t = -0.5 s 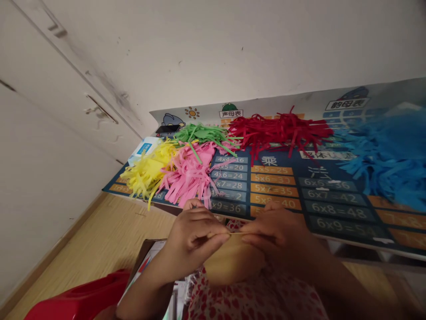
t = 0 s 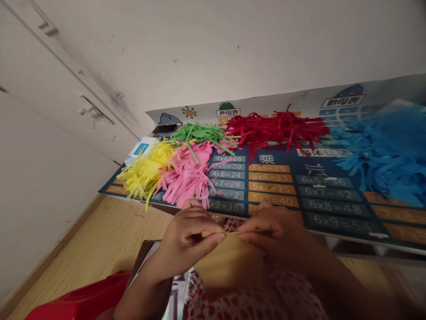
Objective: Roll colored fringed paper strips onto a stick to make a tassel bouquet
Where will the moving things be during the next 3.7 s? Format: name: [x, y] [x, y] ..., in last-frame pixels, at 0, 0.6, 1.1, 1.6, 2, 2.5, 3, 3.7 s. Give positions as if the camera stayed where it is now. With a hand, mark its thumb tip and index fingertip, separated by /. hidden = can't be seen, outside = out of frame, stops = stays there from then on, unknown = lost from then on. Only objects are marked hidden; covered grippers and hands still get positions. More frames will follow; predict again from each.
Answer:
tan paper sheet: [230, 263] [229, 256] [241, 252] [244, 261] [245, 262] [247, 258] [259, 263] [237, 272]
left hand: [225, 235]/[223, 243] [214, 227]/[213, 237] [224, 232]/[232, 221] [223, 233]/[229, 236] [227, 236]/[232, 241] [230, 235]/[232, 242] [235, 235]/[239, 234] [206, 244]/[207, 236]
right hand: [237, 233]/[236, 241] [241, 224]/[238, 226] [236, 225]/[235, 230] [242, 223]/[234, 225] [247, 223]/[237, 231] [247, 221]/[239, 231] [267, 219]/[259, 227] [275, 226]/[269, 230]

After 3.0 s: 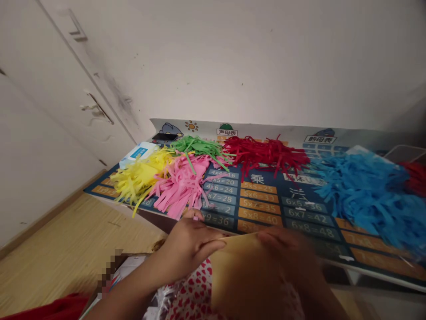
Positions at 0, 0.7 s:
tan paper sheet: [248, 274] [226, 281]
left hand: [227, 245]/[230, 245] [201, 250]/[201, 244]
right hand: [257, 232]/[249, 240] [263, 238]/[258, 243]

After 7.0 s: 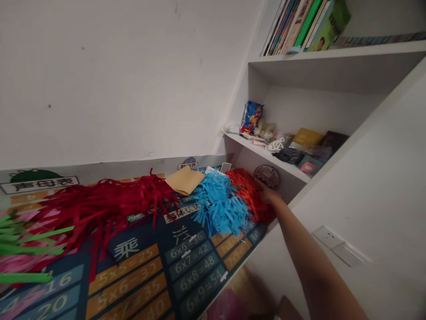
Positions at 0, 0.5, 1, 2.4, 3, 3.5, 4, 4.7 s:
orange fringed paper strip: hidden hidden [222, 182] [145, 297] [135, 287] [108, 305] outside [138, 294]

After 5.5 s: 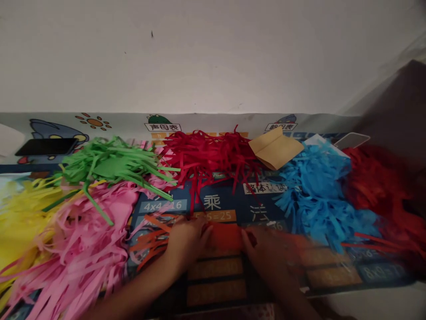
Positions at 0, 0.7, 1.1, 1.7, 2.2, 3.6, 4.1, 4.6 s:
orange fringed paper strip: [225, 238] [229, 238] [227, 235] [224, 229] [226, 229] [224, 230] [228, 230] [227, 232]
left hand: [209, 225]/[203, 230] [214, 238]/[214, 238] [212, 239]/[216, 237] [211, 222]/[206, 229] [208, 225]/[215, 228] [210, 230]/[209, 234] unknown
right hand: [246, 231]/[245, 237] [248, 243]/[240, 234] [244, 246]/[235, 232] [238, 225]/[243, 233] [240, 232]/[241, 230] [243, 226]/[246, 231] [239, 236]/[237, 236] [237, 231]/[237, 233]

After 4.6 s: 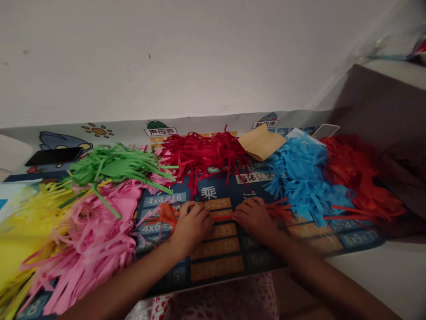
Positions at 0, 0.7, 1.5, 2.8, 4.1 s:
orange fringed paper strip: [222, 217] [223, 214] [227, 260] [197, 271] [201, 260]
left hand: [210, 217]/[211, 222] [212, 215]/[220, 216] [219, 241]/[225, 241] [211, 229]/[215, 227] [223, 251]/[221, 243]
right hand: [231, 215]/[232, 217] [230, 216]/[229, 216] [227, 239]/[231, 244] [259, 194]/[256, 191] [223, 246]/[224, 246]

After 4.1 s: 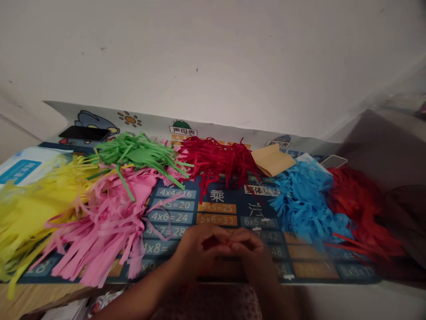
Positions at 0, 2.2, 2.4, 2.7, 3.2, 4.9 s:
orange fringed paper strip: [210, 253] [203, 287] [209, 300] [219, 318] [228, 294] [214, 281]
thin white ribbon: hidden hidden hidden [294, 312] [290, 284] hidden
left hand: [231, 248]/[230, 241] [209, 260]/[208, 262] [231, 290]/[230, 294] [241, 310]/[243, 318] [234, 298]/[234, 300] [230, 272]/[225, 259]

